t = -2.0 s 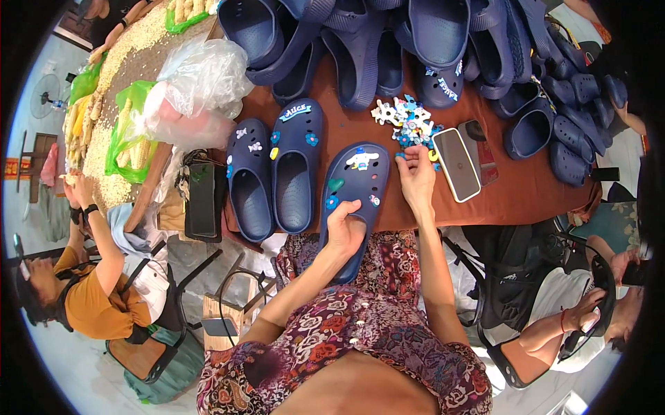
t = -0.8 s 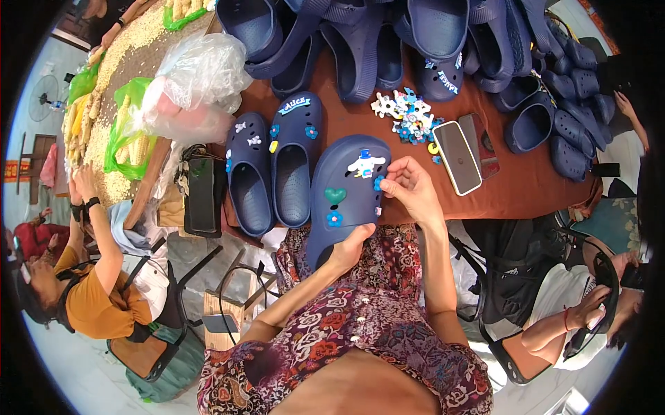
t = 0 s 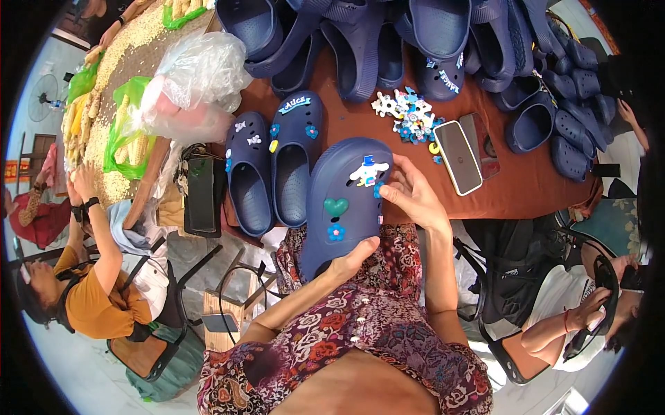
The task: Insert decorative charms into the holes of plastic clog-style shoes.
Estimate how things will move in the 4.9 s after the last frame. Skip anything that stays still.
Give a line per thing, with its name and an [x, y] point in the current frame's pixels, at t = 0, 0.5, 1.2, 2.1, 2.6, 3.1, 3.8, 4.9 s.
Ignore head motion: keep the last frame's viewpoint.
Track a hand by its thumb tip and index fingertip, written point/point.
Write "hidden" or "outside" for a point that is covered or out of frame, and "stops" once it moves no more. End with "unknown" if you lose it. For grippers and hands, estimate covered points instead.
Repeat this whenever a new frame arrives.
blue flower charm: [378, 191] [375, 185] hidden hidden [366, 176] stops
left hand: [374, 237]/[375, 233] [365, 229]/[369, 206] [375, 227]/[374, 212] [375, 228]/[376, 210] [353, 207]/[359, 192] [354, 207]/[359, 189] [345, 203]/[351, 184] [349, 200]/[358, 194]
right hand: [380, 191]/[383, 156] [375, 185]/[386, 147] [370, 182]/[378, 152] [363, 176]/[377, 151] [411, 169]/[417, 149] [409, 141]/[412, 128] [400, 141]/[405, 132] [378, 190]/[374, 185]

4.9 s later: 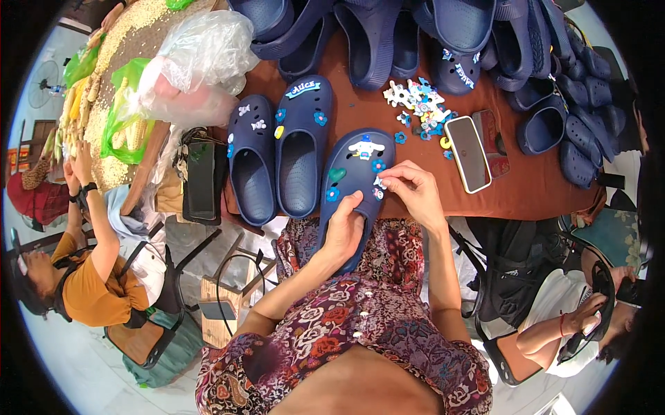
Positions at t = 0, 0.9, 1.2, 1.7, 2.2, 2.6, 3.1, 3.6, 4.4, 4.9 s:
blue flower charm: [378, 165] [381, 169] [383, 171] [384, 174] [384, 172] [379, 170] [379, 170] [388, 175] stops
left hand: [356, 191]/[365, 185] [361, 197]/[369, 188] [366, 205]/[369, 192] [368, 210]/[369, 195] [368, 209]/[371, 195] [358, 204]/[367, 190] [359, 202]/[365, 190] [369, 211]/[368, 197] [373, 211]/[369, 195] [371, 204]/[371, 194]
right hand: [386, 181]/[382, 176] [386, 181]/[389, 178] [385, 185]/[392, 182] [386, 186]/[391, 183] [385, 186]/[391, 184] [383, 189]/[389, 185] [386, 180]/[390, 177] [386, 155]/[391, 135] [387, 158]/[387, 137] [382, 160]/[385, 137]

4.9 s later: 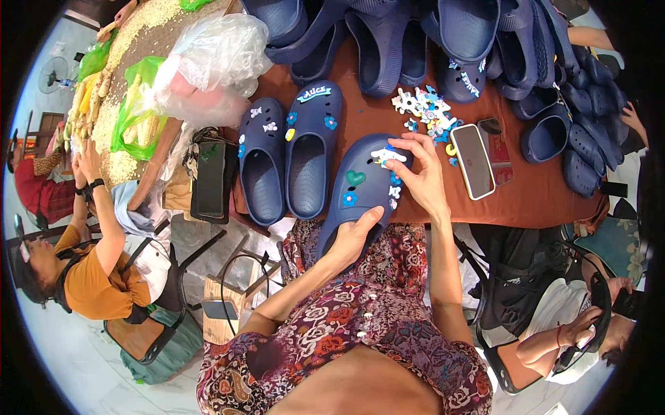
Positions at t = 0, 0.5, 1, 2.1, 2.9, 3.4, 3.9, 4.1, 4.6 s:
navy clog with white puppy and green heart charms: [361, 197] [364, 191] [367, 173] [368, 180] [310, 116] [314, 158] stops
navy clog with Alice banner charm: [312, 147] [312, 147] [312, 147] [311, 126] [343, 174] [370, 198] stops
blue flower charm: [396, 179] [389, 162] [395, 145] [388, 138] [351, 121] [328, 111] stops
small white character charm: [395, 192] [389, 177] [395, 160] [390, 151] [353, 133] [329, 123] stops
left hand: [378, 208]/[377, 199] [362, 192]/[374, 180] [365, 176]/[380, 172] [291, 140]/[302, 137] [296, 186]/[320, 172] [361, 204]/[370, 201] [373, 201]/[384, 194] [370, 185]/[382, 179] [372, 191]/[381, 181]
right hand: [389, 165]/[393, 143] [410, 169]/[414, 154] [374, 231]/[390, 201] [387, 202]/[401, 177] [352, 185]/[354, 165] [419, 163]/[412, 156] [407, 168]/[411, 154] [416, 157]/[418, 146] [404, 153]/[407, 143]

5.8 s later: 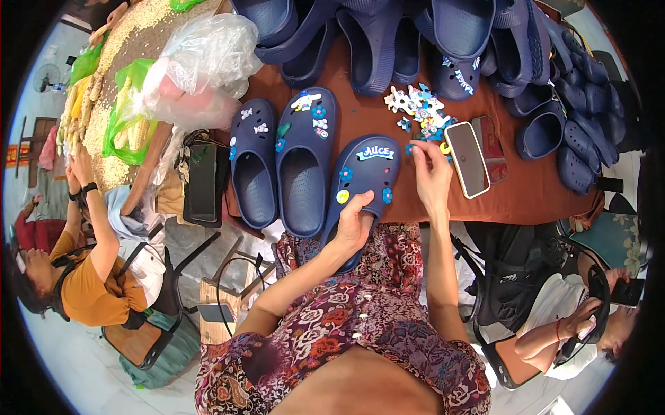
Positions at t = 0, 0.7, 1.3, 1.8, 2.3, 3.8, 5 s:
blue flower charm: [409, 149] [390, 170] [389, 170] [390, 172] [389, 175] [385, 171] [388, 160]
left hand: [367, 193]/[375, 181] [369, 193]/[377, 181] [370, 194]/[379, 181] [371, 196]/[379, 184] [373, 202]/[381, 190] [371, 201]/[381, 186] [382, 215]/[381, 196]
right hand: [416, 150]/[415, 143] [394, 170]/[393, 164] [393, 169]/[394, 163] [391, 173]/[398, 162] [392, 173]/[398, 147] [390, 172]/[397, 144] [378, 215]/[393, 183]

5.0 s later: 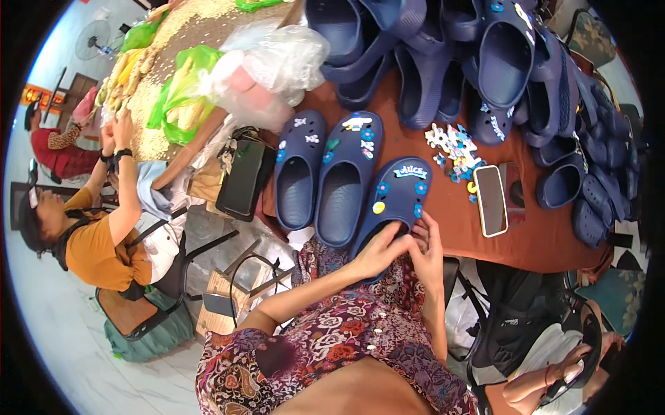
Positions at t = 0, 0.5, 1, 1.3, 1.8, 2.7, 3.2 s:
navy clog with Alice banner charm: [391, 214] [390, 215] [389, 203] [379, 192] [362, 174] [355, 175] [355, 175]
navy clog with small white charms: [298, 169] [298, 169] [297, 159] [278, 163] [308, 178] [396, 216] [398, 215]
blue flower charm: [421, 189] [422, 189] [420, 173] [408, 159] [381, 139] stops
left hand: [408, 238]/[409, 221] [307, 178]/[303, 166] [311, 164]/[306, 172] [280, 171]/[282, 171] [296, 201]/[297, 183] [410, 243]/[407, 235] [397, 207]/[407, 200]
right hand: [403, 238]/[420, 211] [395, 241]/[421, 213] [395, 224]/[420, 197] [385, 211]/[411, 183] [366, 192]/[387, 167] [429, 204]/[440, 190] [431, 207]/[438, 193]

